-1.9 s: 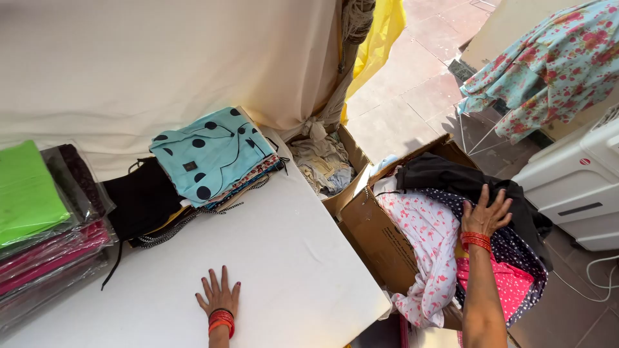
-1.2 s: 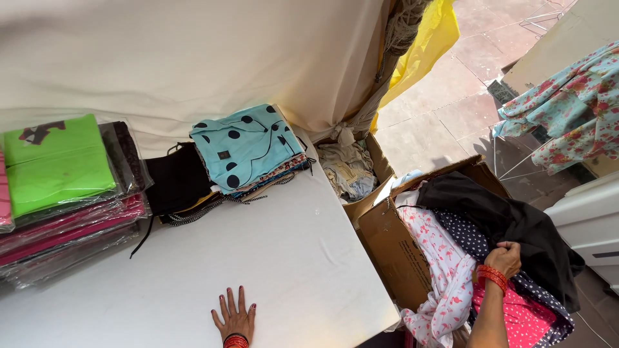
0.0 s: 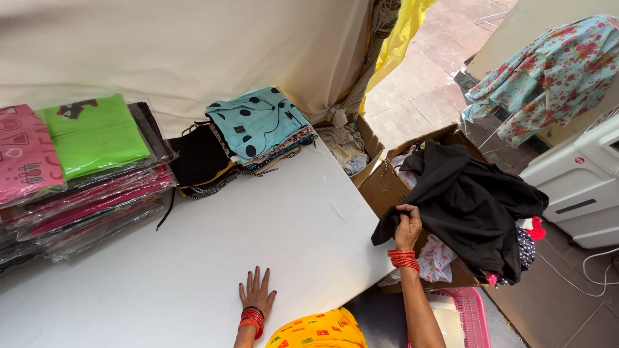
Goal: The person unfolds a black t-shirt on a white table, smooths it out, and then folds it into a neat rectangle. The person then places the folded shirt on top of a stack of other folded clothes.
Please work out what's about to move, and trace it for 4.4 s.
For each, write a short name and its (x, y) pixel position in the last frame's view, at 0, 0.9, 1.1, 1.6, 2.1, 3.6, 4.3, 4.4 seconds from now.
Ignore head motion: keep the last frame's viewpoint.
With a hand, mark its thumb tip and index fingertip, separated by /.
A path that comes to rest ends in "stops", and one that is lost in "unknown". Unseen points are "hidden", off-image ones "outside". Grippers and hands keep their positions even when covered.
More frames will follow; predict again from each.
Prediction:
black t-shirt: (466, 205) (300, 247) (302, 245) (268, 250) (269, 245) (224, 161) (265, 247) (273, 248)
left hand: (274, 292)/(267, 270) (241, 295)/(250, 291) (224, 292)/(227, 288) (246, 296)/(242, 284) (266, 292)/(238, 283) outside outside outside
right hand: (404, 213)/(400, 209) (331, 299)/(327, 269) (358, 292)/(358, 276) (316, 219)/(300, 219) (328, 254)/(329, 242) (357, 93)/(352, 81) (383, 237)/(369, 231) (389, 249)/(376, 245)

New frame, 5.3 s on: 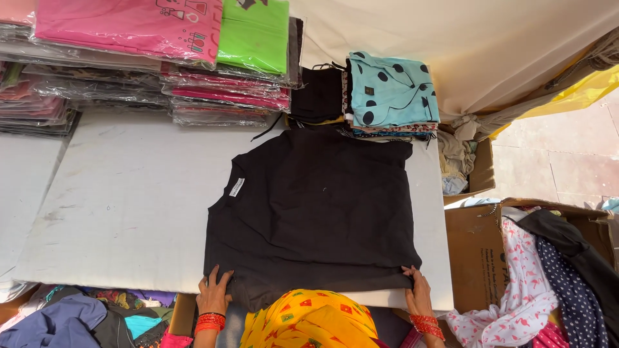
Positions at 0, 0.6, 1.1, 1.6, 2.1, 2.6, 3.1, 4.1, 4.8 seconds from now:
black t-shirt: (314, 215) (312, 203) (317, 209) (315, 302) (322, 191) (324, 196) (319, 202) (322, 209) (325, 213)
left hand: (228, 301)/(229, 268) (206, 242)/(213, 246) (221, 254)/(214, 237) unknown
right hand: (409, 287)/(407, 273) (404, 250)/(396, 229) (401, 264)/(393, 253) (474, 299)/(458, 291) (415, 174)/(440, 166) (377, 275)/(400, 267) (394, 273)/(405, 258) (419, 282)/(430, 272) (348, 261)/(356, 242)

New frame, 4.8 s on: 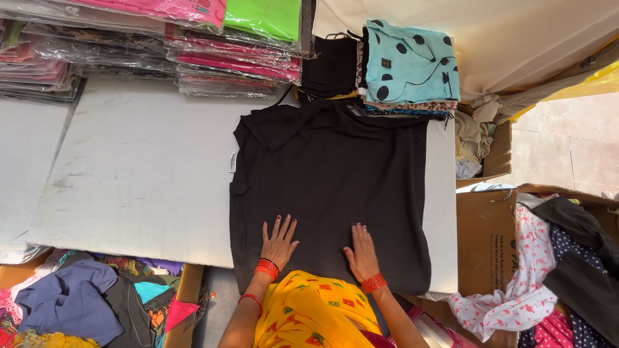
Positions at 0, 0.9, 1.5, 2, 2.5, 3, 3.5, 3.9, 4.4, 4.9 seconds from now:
black t-shirt: (329, 195) (316, 188) (322, 185) (323, 187) (323, 187) (321, 175) (322, 185) (324, 182) (319, 181) (315, 185)
left hand: (295, 240)/(292, 219) (243, 213)/(227, 198) (211, 224)/(207, 229) (284, 205)/(280, 189) (255, 166)/(248, 154) (250, 134)/(237, 108) (256, 134)/(258, 120) (254, 126)/(249, 112) (243, 124)/(235, 107) (278, 162)/(267, 148)
right hand: (350, 244)/(359, 225) (418, 199)/(427, 206) (420, 192)/(429, 196) (309, 237)/(311, 213) (413, 193)/(429, 181) (401, 146)/(406, 127) (399, 141)/(400, 126) (407, 135)/(411, 125) (400, 126)/(403, 117) (347, 163)/(352, 148)

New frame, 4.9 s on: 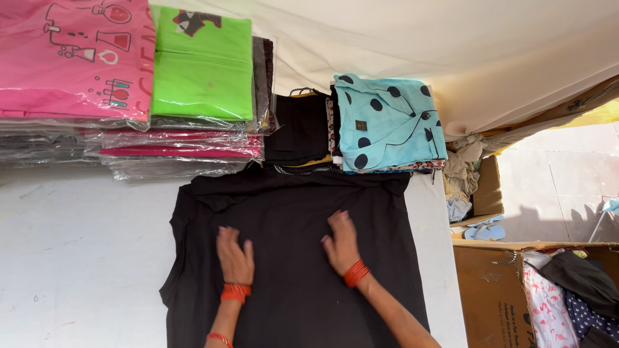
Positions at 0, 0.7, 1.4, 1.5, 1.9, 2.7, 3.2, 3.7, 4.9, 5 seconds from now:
left hand: (248, 243)/(233, 228) (218, 192)/(208, 209) (230, 291)/(214, 273) (192, 299)/(175, 283) (176, 293)/(151, 287) (184, 301)/(165, 281) (182, 298)/(161, 290) stops
right hand: (329, 238)/(334, 219) (383, 194)/(390, 188) (342, 258)/(354, 237) (368, 268)/(385, 250) (414, 289)/(436, 279) (353, 316)/(366, 294) (273, 283)/(271, 255) (177, 218)/(167, 197) (140, 238)/(141, 206) (137, 242)/(139, 209)

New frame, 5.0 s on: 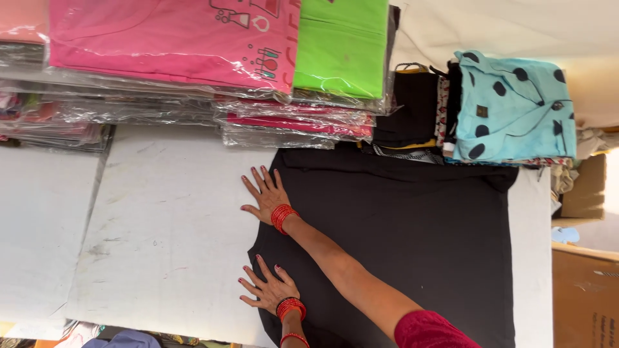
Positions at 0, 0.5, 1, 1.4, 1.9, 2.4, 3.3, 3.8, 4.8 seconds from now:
left hand: (277, 266)/(258, 256) (272, 265)/(254, 255) (273, 265)/(255, 255) (271, 259)/(252, 249) (271, 256)/(252, 247) (305, 263)/(285, 249) (286, 287)/(271, 269) (356, 308)/(354, 282) (288, 330)/(258, 327)
right hand: (243, 207)/(246, 177) (391, 213)/(411, 194) (513, 239)/(543, 238) (382, 250)/(403, 229) (485, 286)/(517, 289) (453, 291)/(484, 287) (497, 332)/(527, 327) (402, 315)/(414, 290) outside/(514, 338)

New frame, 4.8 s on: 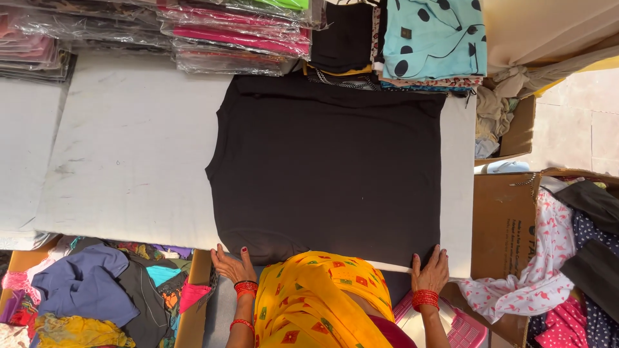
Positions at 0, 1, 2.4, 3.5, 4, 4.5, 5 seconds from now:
black t-shirt: (327, 169) (325, 175) (324, 152) (326, 153) (330, 177) stops
left hand: (240, 246)/(213, 244) (261, 275)/(255, 269) (217, 192)/(208, 188) (210, 193)/(209, 192) (210, 217)/(207, 216) (212, 226)/(205, 222) (224, 213)/(221, 201)
right hand: (416, 255)/(440, 245) (428, 256)/(437, 244) (427, 202)/(438, 199) (434, 208)/(430, 215) (435, 240)/(432, 246) (433, 237)/(435, 241) (422, 229)/(436, 220)

